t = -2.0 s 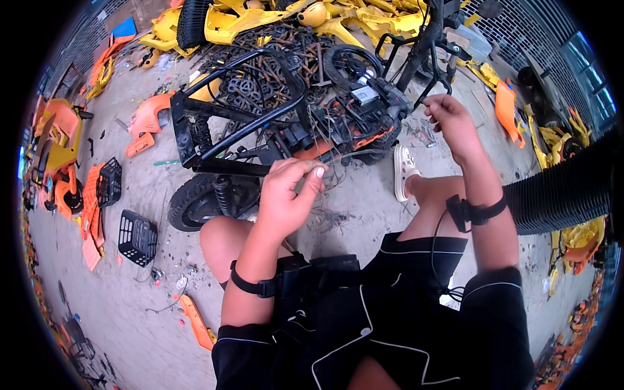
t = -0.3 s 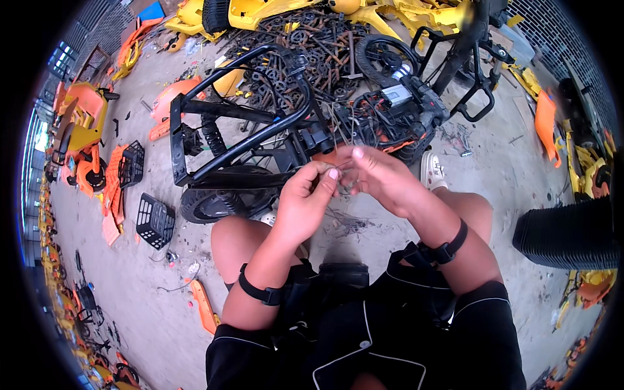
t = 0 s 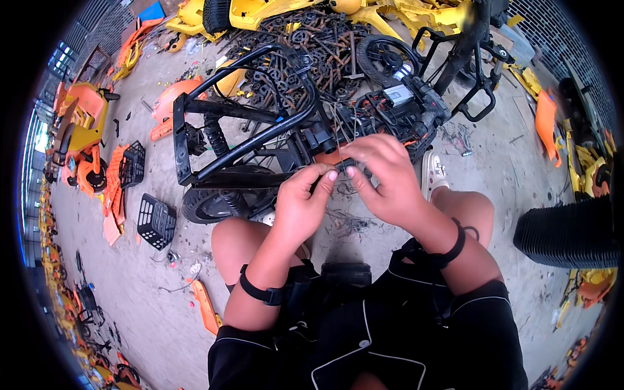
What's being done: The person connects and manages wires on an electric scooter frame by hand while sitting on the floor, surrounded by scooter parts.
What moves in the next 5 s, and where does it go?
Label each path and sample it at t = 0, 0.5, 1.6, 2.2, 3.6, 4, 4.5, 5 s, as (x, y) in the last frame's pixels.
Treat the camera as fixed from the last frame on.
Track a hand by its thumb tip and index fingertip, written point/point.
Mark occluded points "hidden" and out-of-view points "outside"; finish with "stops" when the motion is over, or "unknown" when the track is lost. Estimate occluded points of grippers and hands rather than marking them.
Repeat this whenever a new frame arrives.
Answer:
thin grey cable with red and black wires: (340, 169) (338, 174) (354, 192) (346, 193) (329, 191) (337, 196) (346, 194) (335, 193)
left hand: (334, 176)/(332, 174) (337, 183)/(335, 183) (349, 210)/(348, 217) (346, 213)/(351, 220) (290, 171)/(313, 185) (309, 187)/(330, 198) (358, 209)/(360, 218) (348, 207)/(349, 219)
right hand: (354, 170)/(351, 153) (351, 181)/(348, 172) (405, 127)/(405, 126) (349, 188)/(353, 189) (359, 177)/(351, 181) (354, 178)/(351, 180) (345, 184)/(348, 185) (339, 184)/(343, 186)

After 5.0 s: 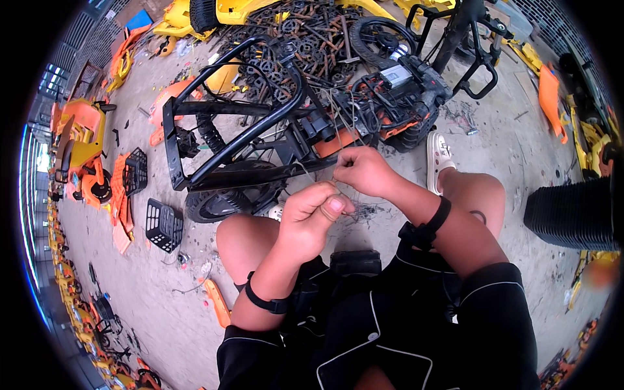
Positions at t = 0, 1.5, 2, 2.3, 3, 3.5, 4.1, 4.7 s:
thin grey cable with red and black wires: (333, 183) (299, 178) (298, 178) (297, 179) (303, 184) hidden hidden hidden
left hand: (345, 200)/(348, 211) (229, 172)/(252, 181) (222, 172)/(247, 177) (227, 172)/(250, 180) (267, 186)/(287, 195) (343, 196)/(347, 200) (374, 211)/(366, 216) (370, 210)/(366, 216)
right hand: (338, 174)/(343, 174) (348, 163)/(337, 165) (345, 171)/(335, 170) (342, 172)/(334, 172) (334, 171)/(332, 168) (344, 171)/(344, 170) (351, 163)/(351, 162) (353, 155)/(352, 157)

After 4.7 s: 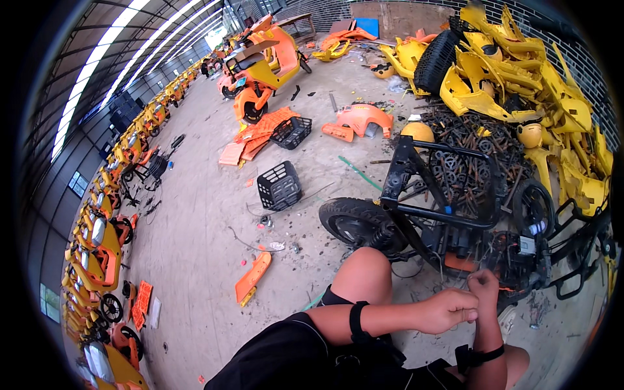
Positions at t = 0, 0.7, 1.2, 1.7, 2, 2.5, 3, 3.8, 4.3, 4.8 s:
thin grey cable with red and black wires: hidden hidden hidden (442, 280) (433, 276) (424, 273) (404, 266) (463, 281) (462, 280) (452, 274)
left hand: (475, 315)/(465, 318) (473, 308)/(465, 310) (467, 302)/(460, 306) (448, 290)/(440, 297) (431, 280)/(423, 290) (389, 268)/(382, 281) (320, 251)/(317, 267) (441, 257)/(440, 280) (441, 260)/(437, 280) (418, 223)/(420, 242)
right hand: (473, 279)/(471, 280) (471, 277)/(472, 278) (471, 276)/(472, 279) (470, 276)/(470, 279) (473, 278)/(472, 281) (479, 288)/(477, 291) (486, 294)/(483, 295) (497, 272)/(490, 269) (489, 285)/(488, 275) (460, 302)/(462, 298)

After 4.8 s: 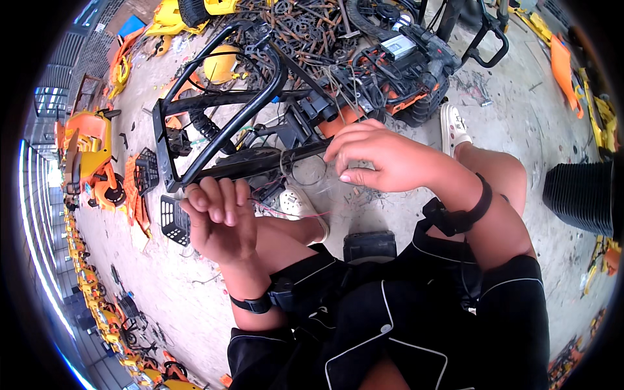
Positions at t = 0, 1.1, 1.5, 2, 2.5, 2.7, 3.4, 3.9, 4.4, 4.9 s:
thin grey cable with red and black wires: (291, 181) (277, 181) (284, 181) (288, 178) (294, 169) (296, 166) (360, 125) (348, 106) (353, 92) (379, 105)
left hand: (182, 198)/(202, 212) (174, 193)/(183, 199) (160, 214)/(168, 217) (164, 217)/(173, 220) (160, 220)/(169, 221) (161, 216)/(171, 218) (281, 208)/(286, 210) (331, 165)/(311, 130) (328, 113)/(373, 127) (355, 141)/(367, 149)
right hand: (351, 183)/(349, 175) (322, 182)/(326, 180) (357, 166)/(361, 163) (370, 153)/(370, 148) (392, 138)/(396, 136) (394, 124)/(399, 124) (447, 42)/(448, 39) (386, 83)/(390, 73) (396, 51)/(399, 47) (418, 47)/(408, 47)

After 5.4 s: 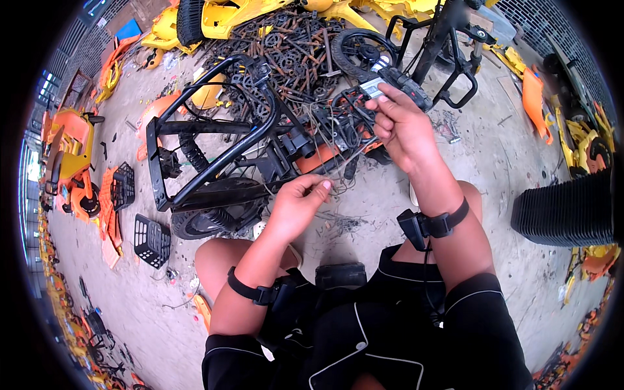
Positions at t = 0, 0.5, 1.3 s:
thin grey cable with red and black wires: (351, 159) (329, 168) (320, 170)
left hand: (329, 184)/(333, 184) (312, 176)/(306, 159) (314, 179)/(314, 166)
right hand: (384, 99)/(378, 89) (346, 136)/(338, 105) (326, 173)/(319, 135)

